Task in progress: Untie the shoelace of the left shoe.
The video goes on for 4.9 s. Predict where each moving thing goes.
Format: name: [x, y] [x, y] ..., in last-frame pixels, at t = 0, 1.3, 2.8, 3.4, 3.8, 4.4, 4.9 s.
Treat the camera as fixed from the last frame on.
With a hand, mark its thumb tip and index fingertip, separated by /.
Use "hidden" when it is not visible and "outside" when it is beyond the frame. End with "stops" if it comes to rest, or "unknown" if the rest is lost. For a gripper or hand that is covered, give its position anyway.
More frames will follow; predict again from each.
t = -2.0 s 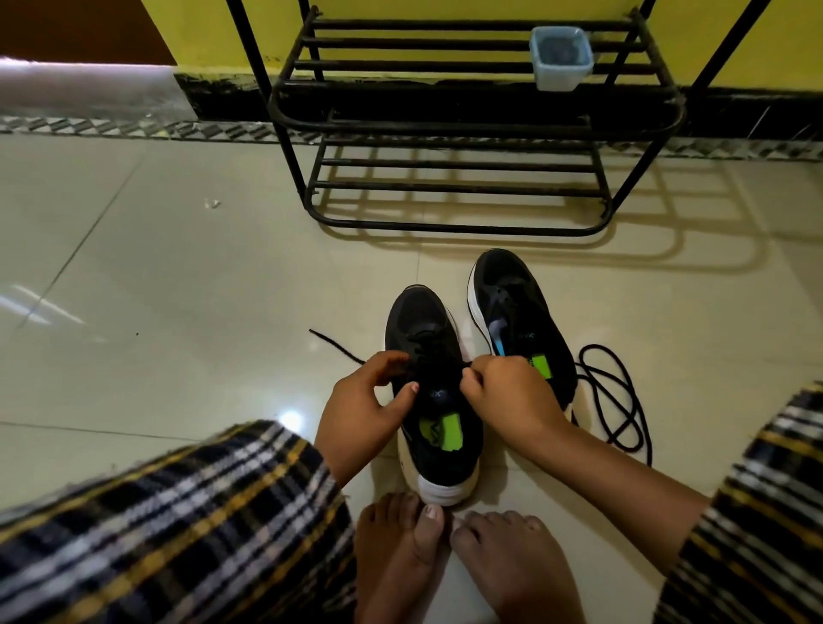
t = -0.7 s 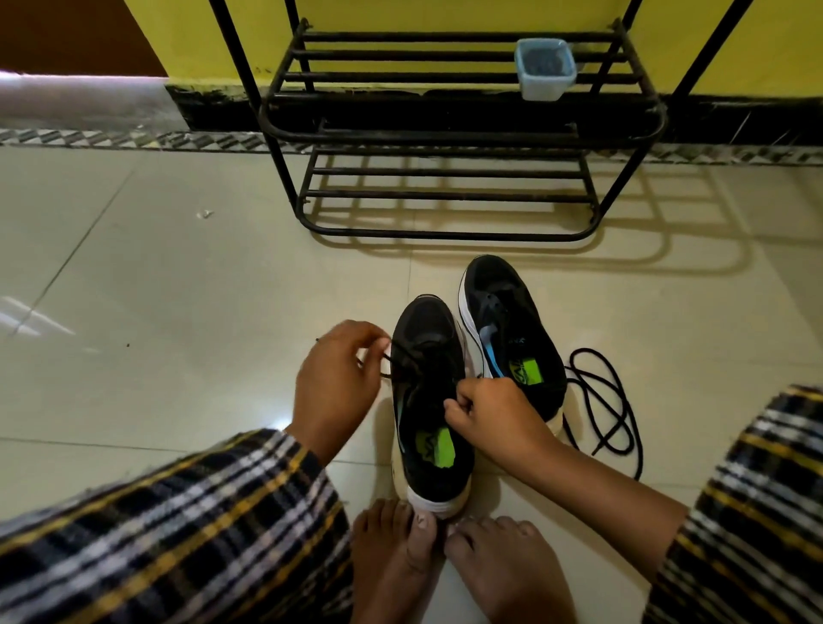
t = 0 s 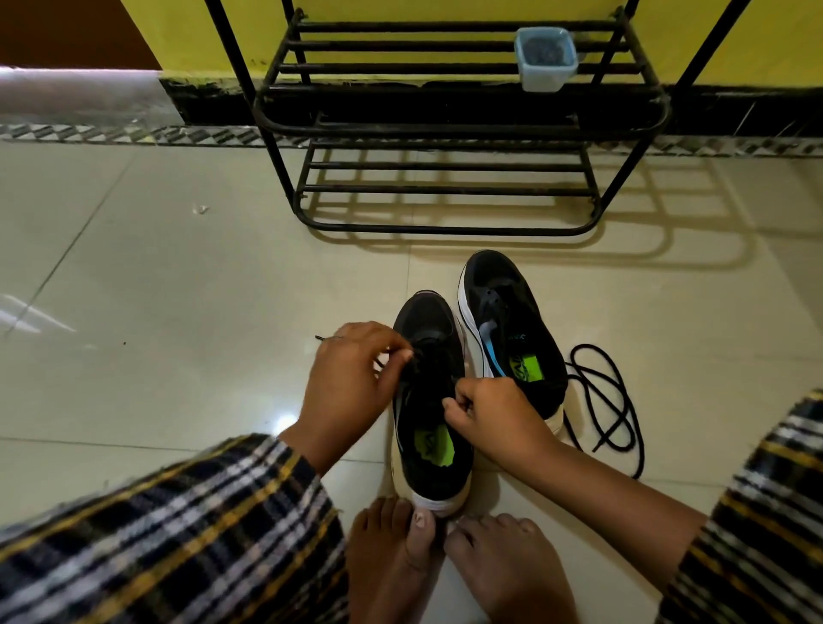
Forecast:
black shoelace: [401, 358] [406, 370] [448, 364] [424, 363] stops
left hand: [407, 349]/[409, 355] [400, 389]/[404, 396] [407, 394]/[408, 395] [407, 396]/[409, 396] [407, 399]/[407, 399] [416, 393]/[424, 344] [423, 398]/[429, 349]
right hand: [441, 395]/[465, 412] [428, 414]/[443, 405] [531, 323]/[537, 321] [435, 402]/[431, 384] [451, 376]/[454, 367] [437, 377]/[451, 383] [442, 385]/[456, 396]

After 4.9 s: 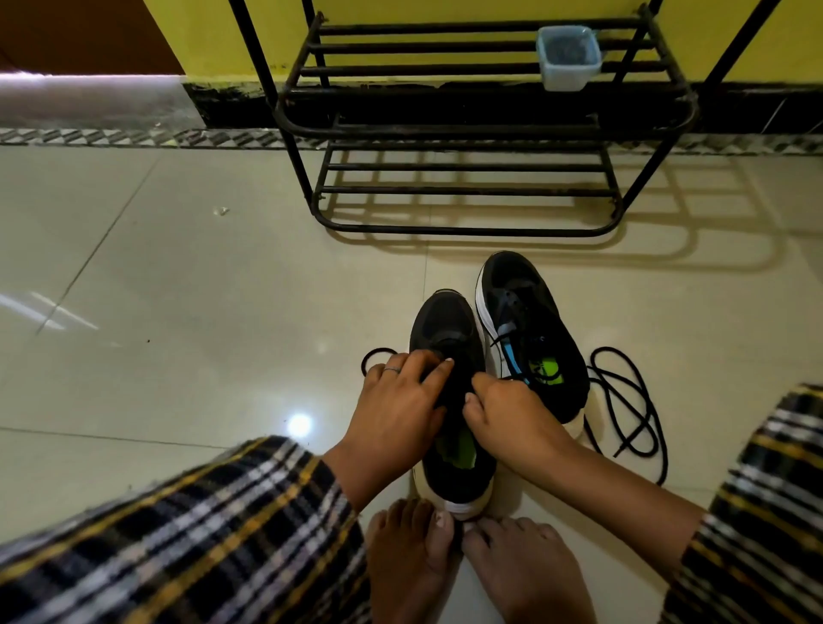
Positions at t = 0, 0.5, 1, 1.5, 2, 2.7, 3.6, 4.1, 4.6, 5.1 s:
black shoelace: [447, 360] [442, 361] [424, 362] [438, 361] [407, 372] [401, 375] [403, 361] [418, 364] [420, 371] [459, 355]
left hand: [442, 399]/[448, 350] [442, 400]/[442, 379] [389, 348]/[398, 347] [432, 368]/[433, 369] [354, 359]/[362, 361] [390, 361]/[396, 359] [444, 387]/[424, 395] [413, 393]/[414, 402] [414, 397]/[411, 408] [414, 398]/[408, 412]
right hand: [461, 386]/[475, 398] [456, 396]/[480, 411] [463, 396]/[492, 413] [457, 400]/[482, 413] [458, 399]/[486, 411] [454, 401]/[482, 414] [455, 400]/[480, 413] [471, 416]/[452, 371] [464, 453]/[446, 431] [515, 277]/[516, 323]

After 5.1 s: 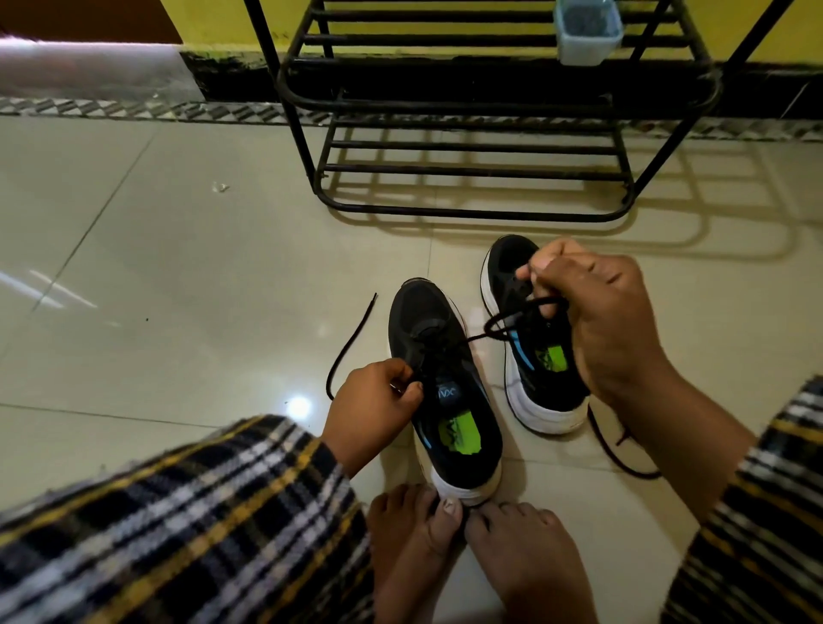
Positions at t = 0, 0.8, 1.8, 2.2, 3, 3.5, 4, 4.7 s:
black shoelace: [468, 338] [444, 350] [444, 350] [442, 344] [439, 345] [414, 338] [404, 358] [400, 363]
left hand: [417, 383]/[410, 396] [412, 385]/[411, 385] [403, 337]/[411, 324] [435, 354]/[443, 348] [435, 350]/[447, 331] [402, 308]/[421, 315] [378, 323]/[383, 314] [403, 361]/[378, 311]
right hand: [528, 258]/[528, 307] [480, 359]/[505, 378] [482, 374]/[513, 395] [474, 375]/[501, 392] [474, 377]/[500, 395] [474, 375]/[494, 390] [476, 377]/[496, 393] [476, 377]/[504, 396]

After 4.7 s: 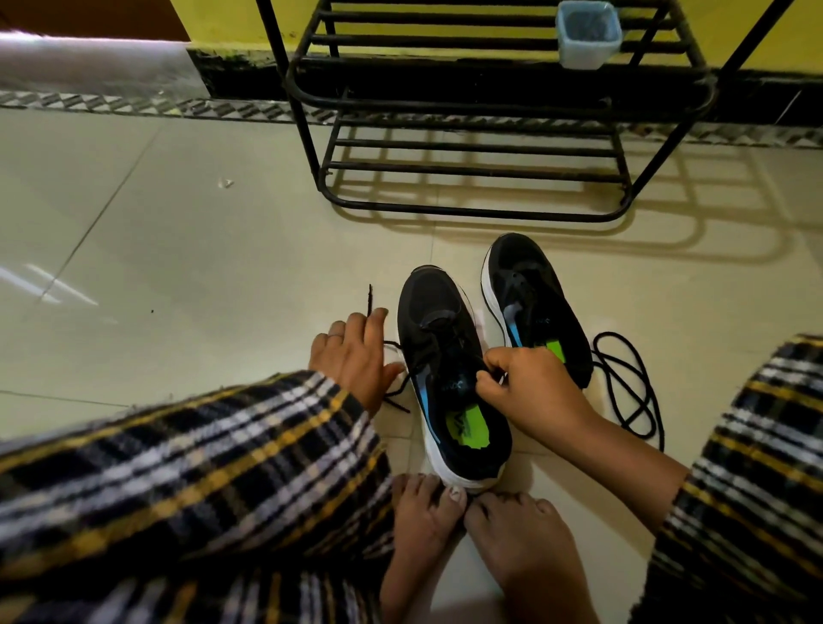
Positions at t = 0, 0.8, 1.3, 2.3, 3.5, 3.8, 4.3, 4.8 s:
black shoelace: [403, 354] [411, 337] [429, 334] [443, 335] [471, 317] [473, 325] [442, 333] [446, 327]
left hand: [406, 353]/[381, 303] [433, 366]/[432, 362] [432, 364]/[428, 359] [436, 369]/[436, 369] [433, 372]/[433, 373] [428, 371]/[428, 373] [427, 369]/[429, 363] [439, 311]/[438, 307]
right hand: [477, 368]/[504, 386] [448, 358]/[443, 319] [457, 343]/[463, 340] [463, 330]/[462, 329] [503, 278]/[501, 282] [531, 250]/[521, 256] [459, 346]/[478, 361] [465, 346]/[489, 368]

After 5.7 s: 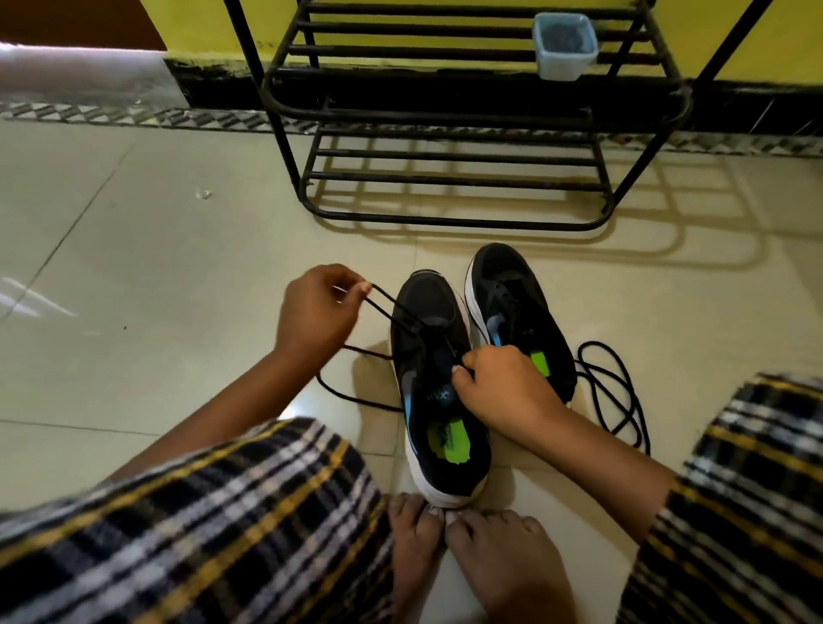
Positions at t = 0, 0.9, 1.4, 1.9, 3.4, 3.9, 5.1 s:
black shoelace: [373, 332] [398, 345] [358, 347] [345, 351] [350, 346] [350, 349] [373, 350]
left hand: [367, 281]/[367, 288] [394, 315]/[399, 313] [307, 332]/[317, 335] [282, 348]/[294, 357] [445, 356]/[421, 343] [423, 372]/[415, 364] [425, 373]/[413, 374]
right hand: [453, 359]/[476, 386] [452, 363]/[463, 377] [453, 367]/[464, 376] [450, 370]/[458, 373] [449, 369]/[458, 374] [448, 358]/[431, 330] [427, 339]/[425, 319]

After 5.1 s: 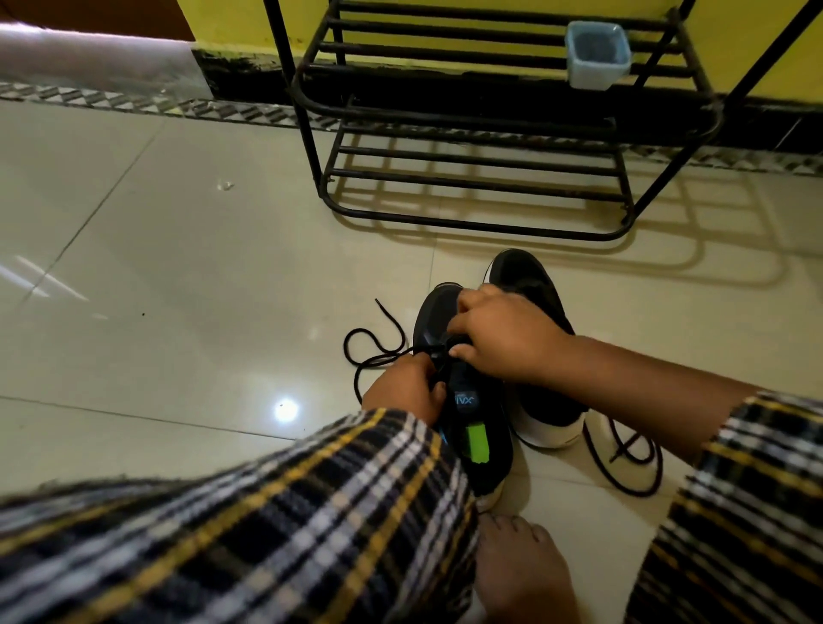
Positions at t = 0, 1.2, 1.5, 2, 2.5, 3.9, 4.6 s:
black shoelace: [391, 350] [407, 348] [406, 348] [413, 348] [437, 339] [429, 346] [440, 341]
right hand: [447, 342]/[444, 322] [458, 314]/[454, 314] [445, 357]/[447, 340] [455, 355]/[451, 340] [464, 316]/[468, 325] [452, 350]/[446, 334] [451, 368]/[482, 362]

